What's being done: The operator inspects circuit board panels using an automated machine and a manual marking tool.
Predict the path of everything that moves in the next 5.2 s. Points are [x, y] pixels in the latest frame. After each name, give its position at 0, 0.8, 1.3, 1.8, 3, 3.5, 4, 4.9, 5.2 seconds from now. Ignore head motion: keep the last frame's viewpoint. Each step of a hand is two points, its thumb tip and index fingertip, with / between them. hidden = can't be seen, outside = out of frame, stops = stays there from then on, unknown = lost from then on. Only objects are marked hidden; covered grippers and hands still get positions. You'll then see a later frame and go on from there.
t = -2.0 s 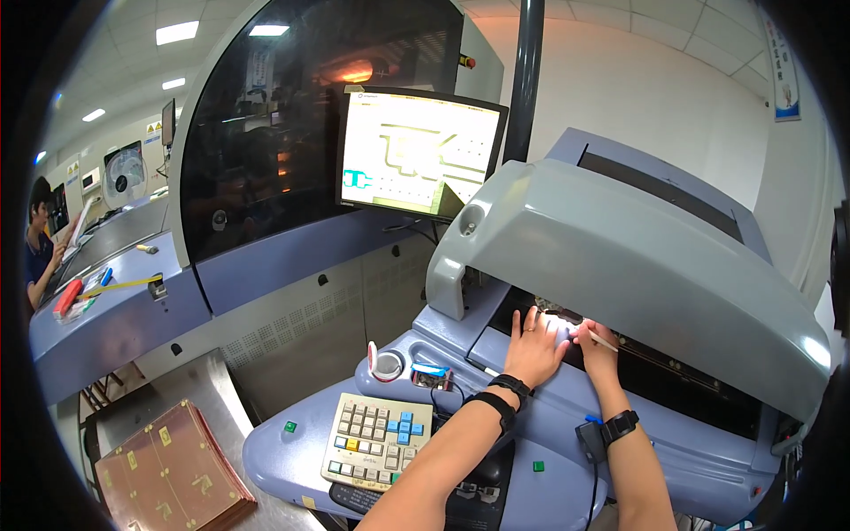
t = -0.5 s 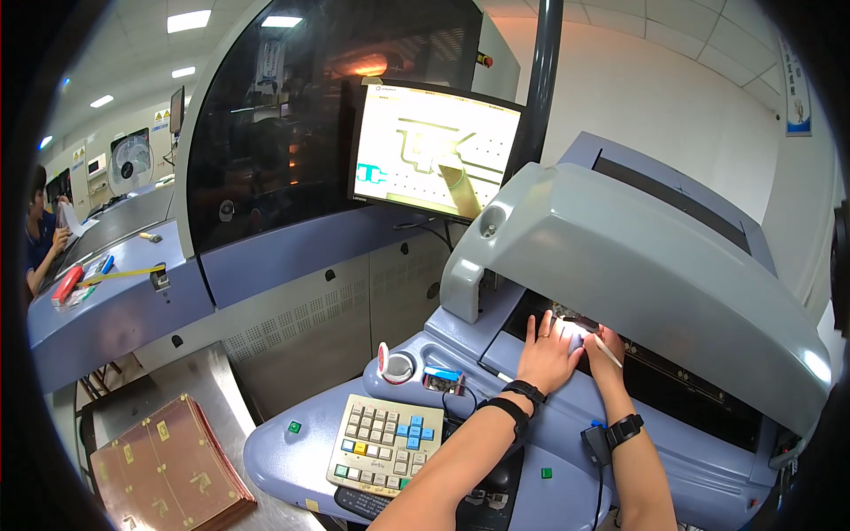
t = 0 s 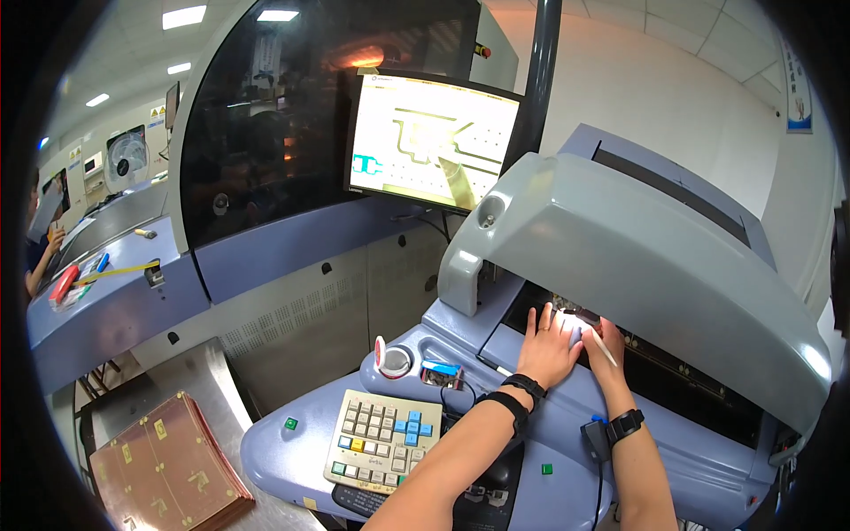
white-handled craft knife: [603, 348] [602, 349] [600, 349] [600, 351] [602, 349] [602, 348] [604, 345] [524, 505] [481, 508]
right hand: [590, 331]/[594, 321] [590, 331]/[595, 327] [589, 332]/[592, 326] [590, 332]/[592, 325] [590, 331]/[594, 321] [591, 331]/[594, 327] [591, 330]/[596, 327] [531, 493]/[524, 471] [503, 491]/[502, 472]

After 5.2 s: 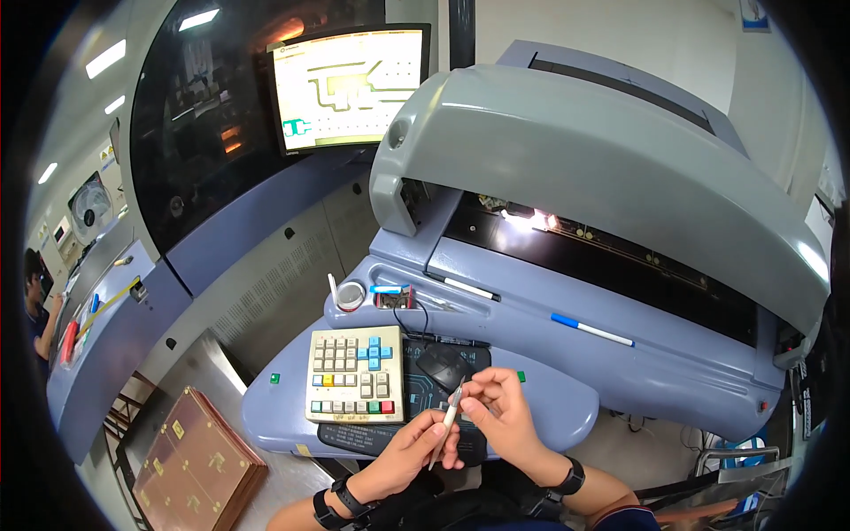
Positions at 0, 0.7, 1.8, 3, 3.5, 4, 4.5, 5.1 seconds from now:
white-handled craft knife: [446, 425] [440, 422] [424, 402] [429, 422] stops
left hand: [440, 425]/[454, 434] [436, 424]/[440, 419] [419, 400]/[426, 401] [426, 424]/[438, 429] stops
right hand: [463, 404]/[459, 384] [452, 408]/[449, 406] [428, 386]/[428, 388] [416, 301]/[404, 290] [407, 304]/[396, 291] [394, 298]/[389, 289] [396, 292]/[391, 282] [395, 289]/[393, 281]

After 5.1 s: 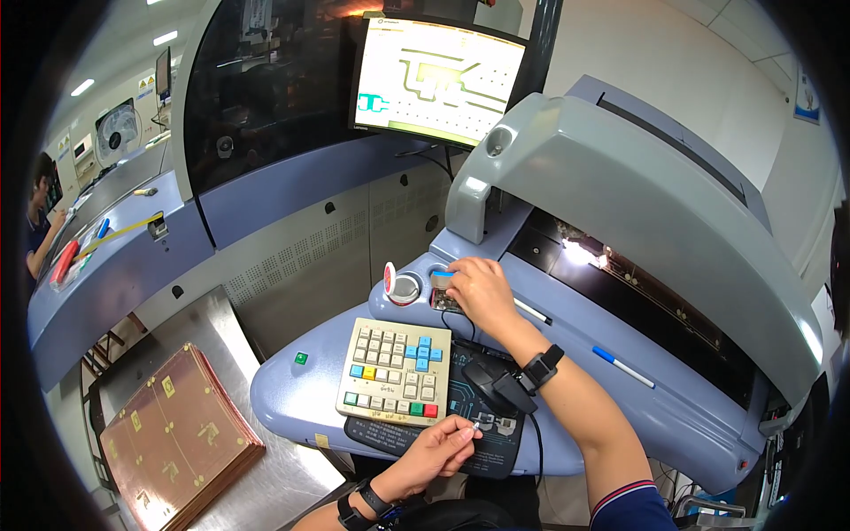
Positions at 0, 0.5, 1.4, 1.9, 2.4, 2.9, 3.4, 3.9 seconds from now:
white-handled craft knife: [470, 427] [466, 435] [489, 451] [480, 457] [489, 459] [495, 466] [499, 465] [505, 460]
small replacement knife blade: hidden [487, 426] [512, 438] [512, 446] [516, 452] [519, 458] [520, 455] [522, 448]
left hand: [468, 430]/[477, 437] [474, 440]/[476, 439] [494, 451]/[489, 446] [488, 461]/[480, 449] [492, 463]/[485, 454] [493, 469]/[492, 463] [495, 464]/[494, 465] [499, 462]/[497, 465]
right hand: [451, 293]/[452, 284] [495, 437]/[486, 414] [524, 440]/[521, 436] [532, 443]/[527, 443] [534, 447]/[530, 446] [534, 451]/[533, 452] [529, 452]/[530, 452] [529, 446]/[530, 447]

